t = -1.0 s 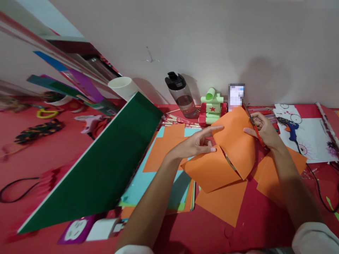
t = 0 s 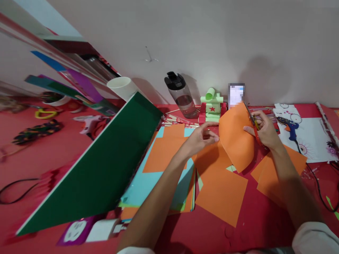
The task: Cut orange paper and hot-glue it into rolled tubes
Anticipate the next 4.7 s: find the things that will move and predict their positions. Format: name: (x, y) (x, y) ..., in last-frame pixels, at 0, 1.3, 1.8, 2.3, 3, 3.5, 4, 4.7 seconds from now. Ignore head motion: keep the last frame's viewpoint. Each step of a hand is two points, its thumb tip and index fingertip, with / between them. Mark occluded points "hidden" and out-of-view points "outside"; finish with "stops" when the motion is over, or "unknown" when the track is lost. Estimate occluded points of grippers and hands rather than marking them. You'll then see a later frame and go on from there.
yellow-handled scissors: (254, 121) (259, 117) (288, 125) (307, 122) (319, 162) (257, 153) (266, 156) (266, 156)
long orange paper piece: (237, 137) (243, 136) (280, 145) (288, 142) (290, 166) stops
orange paper square: (210, 161) (209, 164) (211, 167) (210, 171) (206, 169) (210, 168) (214, 173) (222, 189)
left hand: (221, 139)/(219, 126) (218, 141)/(213, 134) (220, 144)/(217, 140) (229, 151)/(228, 150) (211, 162)/(211, 153) (212, 163)/(211, 157) (214, 167)/(218, 158) (219, 175)/(226, 171)
right hand: (242, 130)/(250, 119) (249, 128)/(257, 117) (278, 131)/(281, 123) (286, 127)/(291, 119) (308, 162)/(312, 156) (254, 150)/(252, 140) (233, 164)/(230, 151) (235, 163)/(229, 163)

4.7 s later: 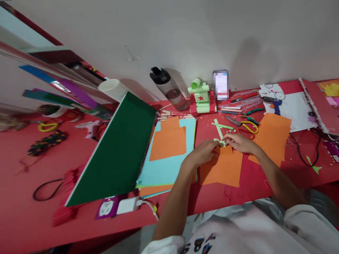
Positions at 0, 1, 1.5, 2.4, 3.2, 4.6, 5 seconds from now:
orange paper square: (218, 164) (220, 111) (219, 115) (217, 121) (223, 124) (228, 120) (236, 119)
orange paper square: (168, 143) (168, 143) (168, 143) (168, 143) (172, 144) (197, 123) (217, 118)
left hand: (215, 154)/(221, 150) (211, 113)/(210, 110) (210, 114)/(208, 114) (212, 115)/(211, 114) (174, 137)/(176, 130) (189, 113)/(186, 115) (207, 112)/(206, 114)
right hand: (227, 142)/(222, 142) (222, 111)/(223, 104) (222, 115)/(222, 112) (220, 118)/(220, 115) (223, 117)/(224, 115) (227, 111)/(227, 111) (233, 106)/(230, 114)

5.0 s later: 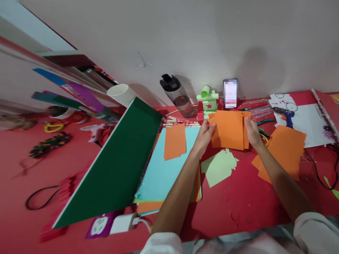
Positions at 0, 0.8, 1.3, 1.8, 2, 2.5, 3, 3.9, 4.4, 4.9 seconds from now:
orange paper square: (227, 130) (226, 133) (227, 133) (226, 136) (227, 129) (233, 120) (242, 113) (268, 101) (278, 99) (257, 110)
left hand: (216, 122)/(214, 124) (216, 125)/(215, 121) (218, 127)/(217, 118) (218, 128)/(222, 127) (215, 125)/(218, 125) (213, 127)/(214, 122) (219, 136)/(226, 134) (223, 147)/(227, 144) (237, 124)/(241, 122) (221, 174)/(227, 159)
right hand: (244, 117)/(240, 125) (231, 129)/(233, 127) (230, 129)/(233, 127) (233, 130)/(233, 130) (229, 131)/(233, 121) (238, 121)/(239, 120) (246, 116)/(248, 115) (270, 107)/(270, 104) (274, 105)/(275, 101) (255, 111)/(253, 108)

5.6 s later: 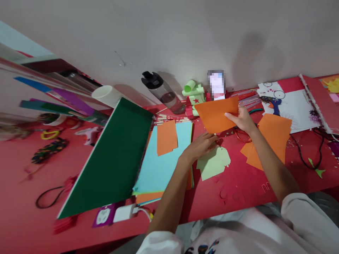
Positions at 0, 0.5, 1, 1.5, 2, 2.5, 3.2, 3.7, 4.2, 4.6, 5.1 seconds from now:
orange paper square: (218, 115) (219, 113) (211, 120) (210, 122) (211, 123) (215, 136) (216, 141) (216, 141) (215, 139) (213, 136) (216, 133)
light green paper strip: (216, 143) (216, 148) (204, 149) (204, 149) (204, 149) hidden hidden hidden hidden hidden hidden
left hand: (218, 146)/(219, 142) (217, 152)/(215, 150) (194, 115)/(188, 105) (195, 119)/(193, 113) (195, 118)/(195, 115) (202, 122)/(202, 121) (204, 132)/(208, 127) (202, 132)/(207, 127) (200, 126)/(201, 128) (199, 120)/(198, 123) (204, 126)/(204, 121)
right hand: (224, 113)/(223, 109) (224, 113)/(224, 111) (215, 120)/(215, 115) (215, 122)/(215, 119) (214, 124)/(214, 122) (219, 125)/(218, 115) (224, 127)/(221, 124) (224, 127)/(221, 124) (221, 129)/(219, 122) (218, 126)/(217, 117) (218, 125)/(216, 121)

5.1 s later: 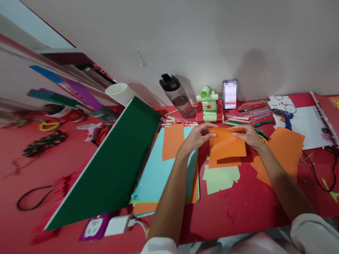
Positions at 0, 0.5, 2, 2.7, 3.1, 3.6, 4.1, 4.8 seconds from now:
orange paper square: (227, 143) (227, 141) (228, 135) (225, 130) (227, 128) (231, 129) (235, 129) (239, 131)
left hand: (217, 134)/(217, 129) (216, 132)/(221, 126) (226, 134)/(221, 128) (224, 131)/(221, 125) (223, 128)/(221, 123) (229, 135)/(225, 131) (239, 141)/(239, 132) (227, 134)/(230, 126)
right hand: (231, 135)/(228, 130) (237, 137)/(231, 134) (238, 131)/(234, 128) (236, 137)/(232, 122) (235, 131)/(234, 125) (236, 125)/(238, 113) (229, 127)/(231, 122) (228, 130)/(232, 125)

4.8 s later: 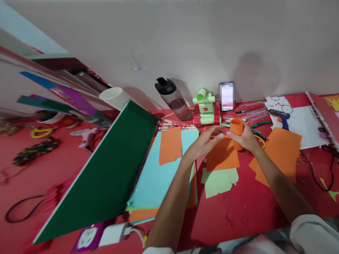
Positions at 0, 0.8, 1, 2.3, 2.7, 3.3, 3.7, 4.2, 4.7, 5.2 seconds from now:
orange paper square: (237, 133) (227, 143) (227, 141) (224, 134) (225, 134) (221, 134) (222, 135) (223, 134) (226, 136) (228, 136)
left hand: (224, 136)/(227, 128) (220, 141)/(222, 144) (216, 139)/(215, 139) (211, 135)/(216, 133) (209, 136)/(216, 133) (211, 138)/(215, 134) (211, 138)/(215, 135) (207, 140)/(216, 136) (213, 138)/(218, 137) (217, 138)/(218, 138)
right hand: (225, 133)/(229, 127) (223, 153)/(222, 142) (228, 146)/(226, 138) (239, 133)/(233, 131) (238, 133)/(232, 129) (238, 131)/(232, 128) (239, 129)/(233, 126) (239, 132)/(234, 127) (237, 137)/(233, 133) (239, 136)/(232, 135)

